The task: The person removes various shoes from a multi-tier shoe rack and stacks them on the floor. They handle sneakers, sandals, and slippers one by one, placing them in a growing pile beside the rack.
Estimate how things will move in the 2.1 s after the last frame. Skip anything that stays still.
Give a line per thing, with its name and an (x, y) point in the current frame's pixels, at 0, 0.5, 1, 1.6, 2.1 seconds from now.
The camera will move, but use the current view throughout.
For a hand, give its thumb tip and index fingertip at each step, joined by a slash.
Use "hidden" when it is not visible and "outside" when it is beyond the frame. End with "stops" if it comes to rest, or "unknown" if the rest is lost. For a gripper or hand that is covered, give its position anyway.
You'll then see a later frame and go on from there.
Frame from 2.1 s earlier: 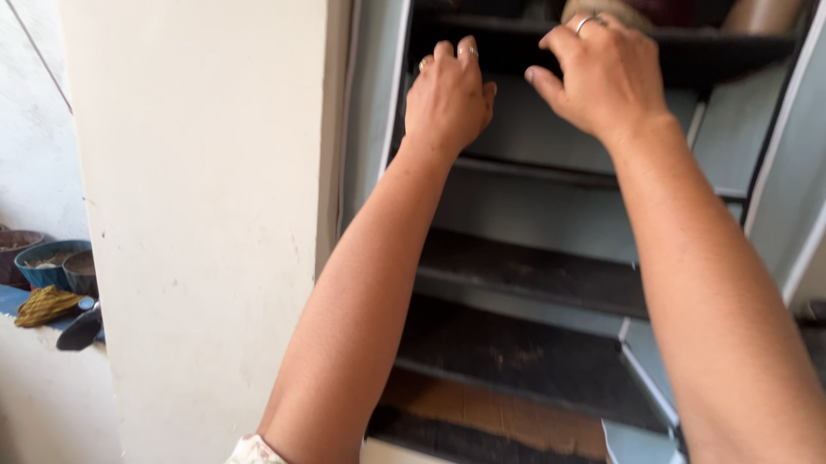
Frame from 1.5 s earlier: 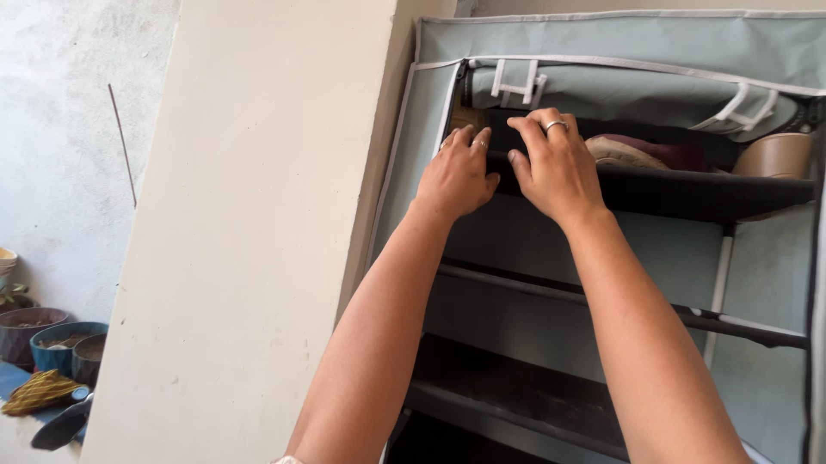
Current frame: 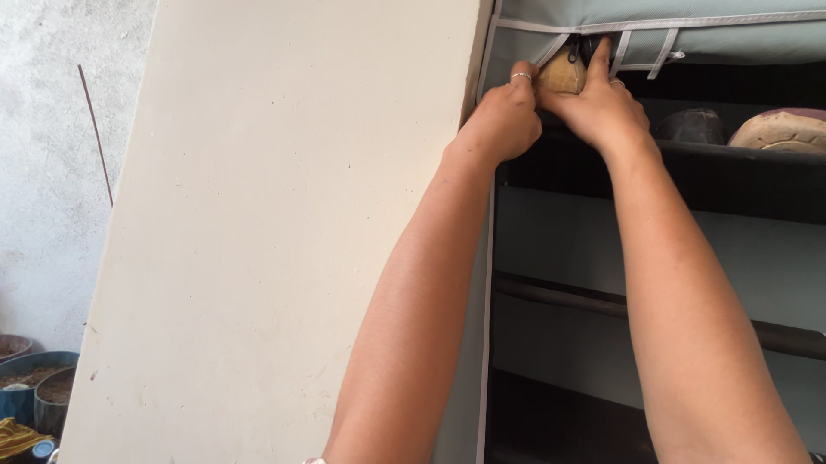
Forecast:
left hand: (517, 117)/(528, 68) (516, 116)/(535, 78) (514, 110)/(533, 75) (518, 105)/(541, 62) (510, 102)/(526, 56)
right hand: (532, 96)/(613, 38) (529, 96)/(611, 41) (529, 95)/(582, 63) (534, 109)/(574, 33) (527, 114)/(559, 65)

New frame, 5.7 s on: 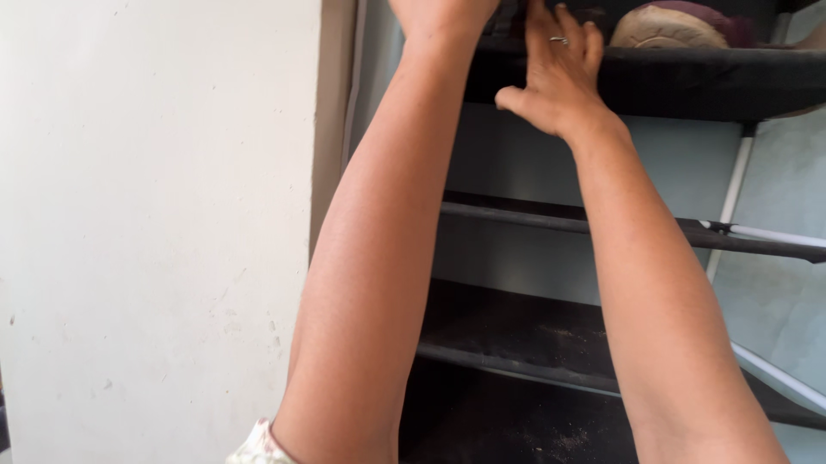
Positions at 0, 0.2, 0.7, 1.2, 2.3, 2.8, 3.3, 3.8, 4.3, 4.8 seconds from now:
beige sneaker with blue lining: hidden hidden hidden (506, 6) (468, 75) (475, 95) (478, 97) (471, 69) (456, 96) (459, 135)
right hand: (506, 104)/outside (506, 104)/outside (497, 104)/outside (504, 101)/outside (500, 114)/(497, 26) (502, 109)/(491, 72) (535, 158)/(540, 61) (587, 126)/(592, 28) (567, 124)/(582, 55) (510, 173)/(524, 71)

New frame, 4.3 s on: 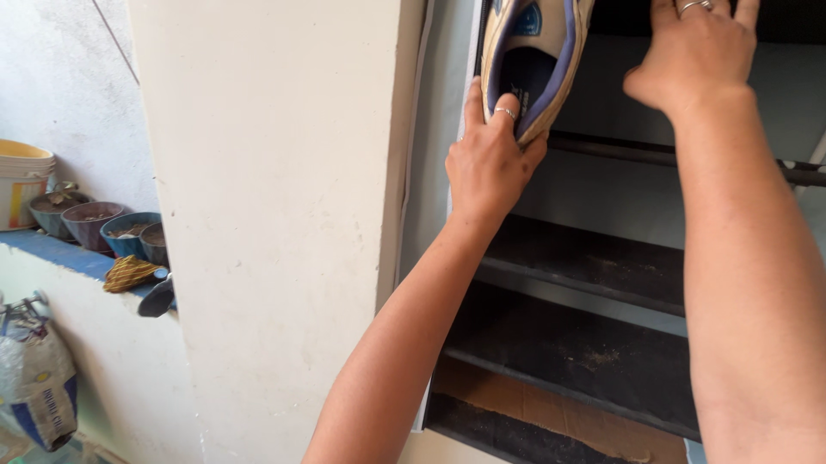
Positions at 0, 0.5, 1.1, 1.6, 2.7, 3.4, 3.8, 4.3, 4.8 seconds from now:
beige sneaker with blue lining: (534, 45) (532, 77) (558, 137) (781, 227) outside outside outside outside outside
left hand: (543, 137)/(510, 107) (532, 177)/(499, 149) (554, 256)/(518, 193) (757, 350)/(709, 260) outside outside outside outside outside
right hand: (643, 77)/(667, 6) (576, 119)/(602, 23) (609, 178)/(608, 119) outside/(818, 176) outside outside outside outside outside

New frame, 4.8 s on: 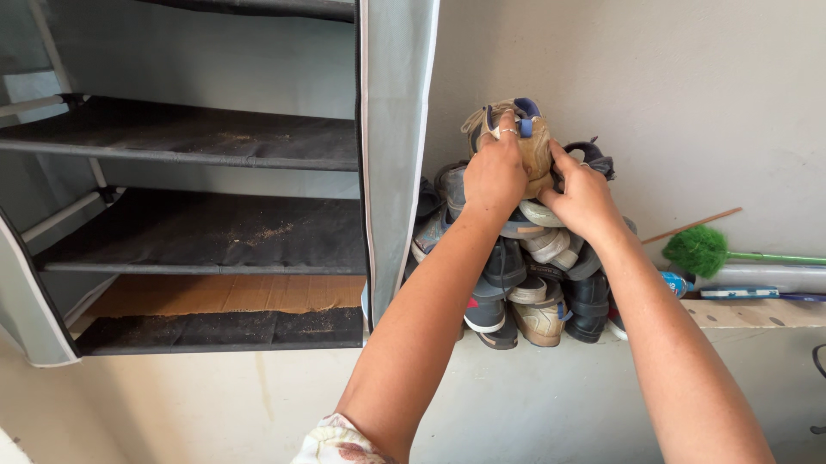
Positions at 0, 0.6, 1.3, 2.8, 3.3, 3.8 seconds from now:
beige sneaker with blue lining: (519, 144) (514, 141) (505, 143) (485, 157) stops
left hand: (523, 165)/(504, 110) (513, 197)/(535, 139) (507, 203)/(525, 137) (246, 3)/outside outside outside
right hand: (544, 194)/(556, 138) (539, 178)/(548, 136) (531, 176)/(538, 137) outside outside outside

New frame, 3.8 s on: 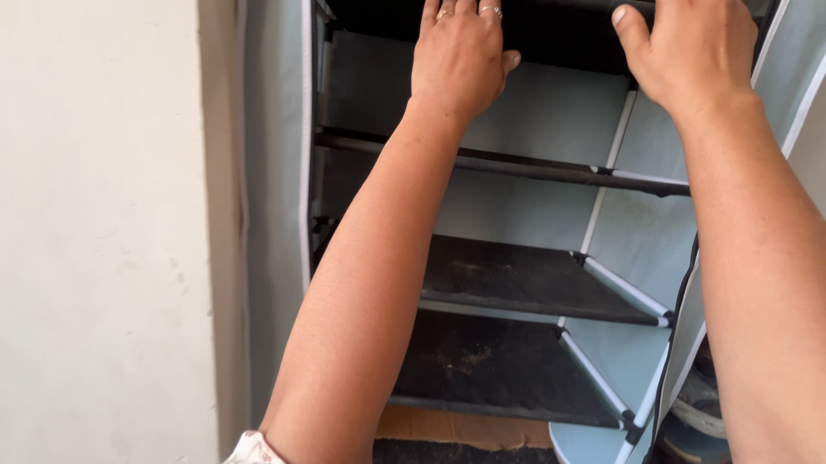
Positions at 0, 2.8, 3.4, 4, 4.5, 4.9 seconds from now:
purple sneaker with black laces: hidden hidden outside (582, 5) (572, 22) (588, 17)
right hand: (631, 13)/(663, 3) (596, 18)/outside (579, 61)/outside (608, 96)/outside (610, 99)/outside (596, 94)/outside

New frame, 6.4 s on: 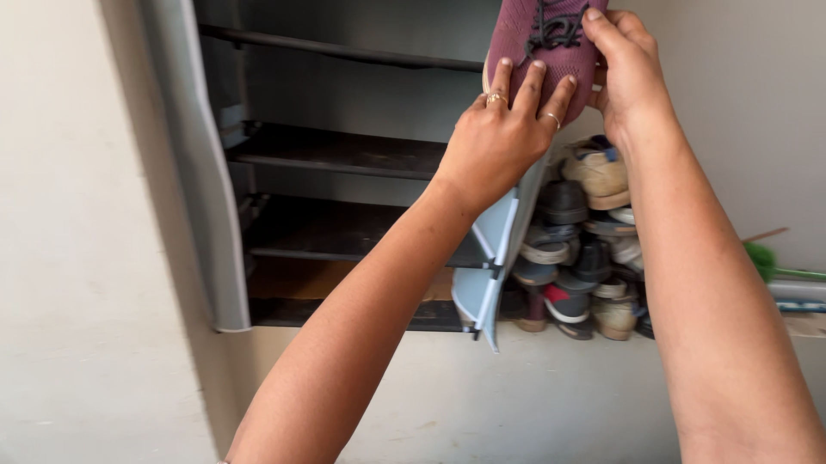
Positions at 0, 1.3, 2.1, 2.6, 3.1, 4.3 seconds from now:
purple sneaker with black laces: (545, 49) (687, 134) (675, 144) stops
left hand: (536, 115)/(567, 72) (683, 173)/(699, 155) (669, 157)/(669, 131) (669, 170)/(680, 130) (671, 166)/(684, 134) (535, 55)/(554, 24)
right hand: (596, 13)/(585, 19) (720, 145)/(706, 148) (696, 163)/(690, 152) (688, 170)/(689, 157) (696, 165)/(695, 154) (672, 40)/(669, 27)

